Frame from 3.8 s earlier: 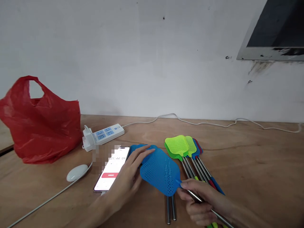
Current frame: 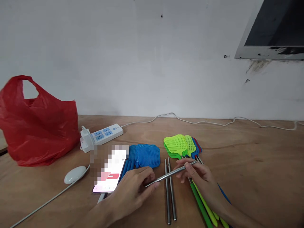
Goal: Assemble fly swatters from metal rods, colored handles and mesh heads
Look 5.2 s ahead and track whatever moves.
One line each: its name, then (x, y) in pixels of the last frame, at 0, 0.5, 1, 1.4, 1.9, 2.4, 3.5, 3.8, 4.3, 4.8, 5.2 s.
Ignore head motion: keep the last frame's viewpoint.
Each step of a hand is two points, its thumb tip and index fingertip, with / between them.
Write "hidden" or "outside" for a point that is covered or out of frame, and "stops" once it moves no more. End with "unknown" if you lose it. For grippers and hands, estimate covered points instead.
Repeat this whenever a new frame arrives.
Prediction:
telescopic metal rod: (171, 174) (172, 174) (169, 178) (165, 179) (168, 179) (176, 171) (173, 189) stops
lime mesh swatter head: (175, 144) (175, 144) (175, 144) (175, 144) (175, 144) (175, 144) (175, 144) (175, 144) (175, 144) (177, 143) (183, 144)
left hand: (157, 183)/(152, 188) (156, 181)/(155, 186) (149, 183)/(140, 197) (143, 186)/(141, 193) (150, 186)/(150, 190) (162, 194)/(158, 198) (159, 197)/(167, 193) stops
right hand: (185, 163)/(178, 164) (175, 171)/(177, 176) (189, 172)/(191, 181) (193, 173)/(191, 177) (184, 177)/(181, 182) (194, 150)/(191, 160) (181, 179)/(174, 178) (180, 181)/(172, 177) (186, 168)/(192, 171) (190, 168)/(190, 165) (193, 171)/(188, 163)

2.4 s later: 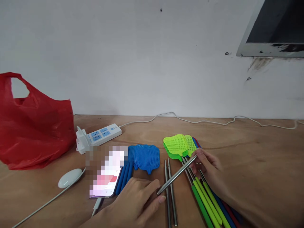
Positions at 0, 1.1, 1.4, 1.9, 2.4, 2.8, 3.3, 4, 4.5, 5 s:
telescopic metal rod: (177, 174) (174, 193) stops
lime mesh swatter head: (175, 144) (175, 144) (175, 144) (175, 144) (177, 144) (184, 145) (174, 144) (202, 138) (208, 146) (216, 152)
lime swatter handle: (206, 204) (206, 204) (206, 204) (206, 204) (210, 215) (216, 218) (230, 219) (182, 215) (161, 205) (162, 205)
telescopic metal rod: (188, 169) (188, 169) (188, 169) (188, 169) (189, 169) (193, 169) (194, 170) (190, 169) (182, 172) (184, 177)
left hand: (162, 198)/(158, 202) (158, 201)/(167, 197) (159, 199)/(168, 195) (158, 200)/(167, 197) (159, 199)/(167, 195) (158, 200)/(167, 196) (159, 201)/(167, 197) (160, 196)/(166, 199) (166, 198)/(159, 203) (165, 194)/(157, 207)
right hand: (195, 151)/(192, 161) (181, 181)/(175, 180) (181, 184)/(172, 180) (187, 169)/(193, 173) (191, 169)/(191, 166) (194, 172)/(189, 164) (192, 168)/(191, 157) (193, 155)/(186, 159) (191, 161)/(184, 161) (194, 166)/(190, 167)

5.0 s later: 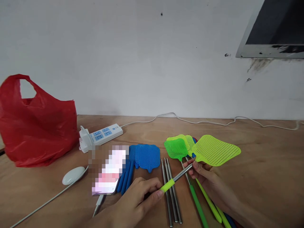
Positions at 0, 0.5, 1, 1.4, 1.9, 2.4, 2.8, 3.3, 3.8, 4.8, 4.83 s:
lime mesh swatter head: (214, 150) (212, 149) (214, 147) (212, 163) (217, 149) (221, 153) (235, 141) (218, 140) (213, 142) (200, 161) (200, 161)
lime swatter handle: (161, 191) (159, 192) (157, 193) (149, 199) (139, 208) (125, 221) (141, 209) (134, 172) stops
telescopic metal rod: (183, 172) (183, 170) (182, 169) (174, 185) (176, 177) (177, 181) (187, 173) (188, 195) (186, 195) (162, 191) (162, 191)
left hand: (165, 191)/(157, 204) (164, 182)/(159, 205) (162, 182)/(156, 204) (167, 191)/(159, 208) (163, 182)/(155, 202) (167, 193)/(170, 208) (162, 185)/(164, 212) (140, 165)/(146, 150) (140, 168)/(146, 153) (164, 197)/(156, 211) (165, 197)/(157, 212)
right hand: (193, 164)/(190, 165) (193, 159)/(190, 161) (195, 157)/(191, 159) (187, 172)/(183, 171) (197, 158)/(194, 161) (196, 164)/(191, 167) (213, 148)/(211, 153) (205, 150)/(202, 158) (200, 153)/(197, 161) (188, 167)/(187, 186) (187, 168)/(187, 187)

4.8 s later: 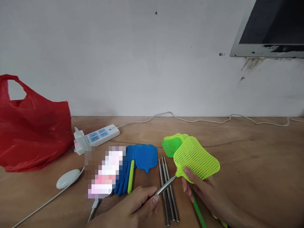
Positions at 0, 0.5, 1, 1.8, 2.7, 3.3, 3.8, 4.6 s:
lime mesh swatter head: (196, 160) (183, 154) (174, 167) (177, 158) (145, 155) stops
telescopic metal rod: (159, 191) (155, 183) (148, 190) (136, 202) (171, 184) (182, 165) (179, 184) (175, 191)
green swatter handle: (199, 212) (199, 212) (199, 212) (199, 212) (199, 212) (199, 212) (199, 212) (207, 211)
left hand: (161, 197)/(154, 212) (159, 185)/(151, 200) (162, 185)/(154, 202) (155, 177)/(150, 199) (152, 172)/(148, 176) (149, 179)/(152, 179) (151, 182)/(153, 168) (150, 184)/(154, 182)
right hand: (184, 167)/(183, 185) (192, 157)/(193, 169) (183, 171)/(184, 181) (186, 157)/(187, 163) (181, 172)/(174, 184) (186, 166)/(182, 170) (181, 190)/(181, 195) (187, 173)/(182, 168)

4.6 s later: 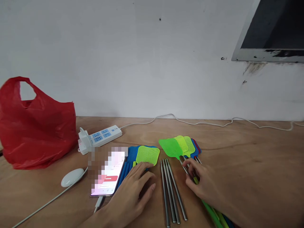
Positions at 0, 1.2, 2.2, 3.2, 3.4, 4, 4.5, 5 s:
green mesh swatter head: (171, 148) (204, 148) (203, 164) (211, 166) (211, 166) (212, 156) (216, 159) (217, 154)
green swatter handle: (210, 212) (161, 190) (152, 200) (154, 215) (152, 216) hidden hidden hidden
telescopic metal rod: (186, 170) (180, 170) (173, 184) (179, 190) (179, 191) (180, 182) (179, 186) (181, 185)
left hand: (153, 185)/(157, 183) (162, 197)/(161, 199) (163, 196)/(159, 203) (171, 195)/(165, 216) (170, 194)/(162, 212) (166, 192)/(160, 213) (170, 193)/(161, 214) (167, 191)/(160, 211)
right hand: (190, 176)/(184, 170) (189, 162)/(184, 162) (181, 180)/(175, 177) (186, 177)/(185, 181) (186, 178)/(185, 181) (189, 168)/(186, 170) (186, 177)/(184, 179) (186, 172)/(183, 174)

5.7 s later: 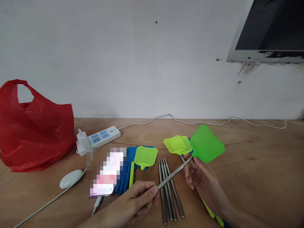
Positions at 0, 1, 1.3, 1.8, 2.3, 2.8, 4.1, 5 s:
green mesh swatter head: (207, 144) (196, 154) (198, 157) (217, 145) (205, 141) (180, 143) (146, 158) (159, 159)
green swatter handle: hidden hidden hidden (146, 209) (140, 182) (136, 184) (138, 187) (138, 187)
telescopic metal rod: (172, 175) (164, 182) (165, 186) (182, 172) (188, 185) (204, 192) (179, 184) (206, 199)
left hand: (161, 186)/(156, 205) (161, 190)/(160, 206) (163, 190)/(161, 210) (162, 193)/(150, 215) (148, 169)/(146, 165) (140, 166)/(140, 166) (137, 153)/(134, 169) (151, 171)/(152, 172)
right hand: (195, 158)/(186, 162) (186, 166)/(188, 180) (178, 178)/(173, 175) (197, 156)/(197, 159) (195, 152)/(194, 161) (188, 156)/(191, 174) (175, 185)/(180, 204) (181, 166)/(171, 168)

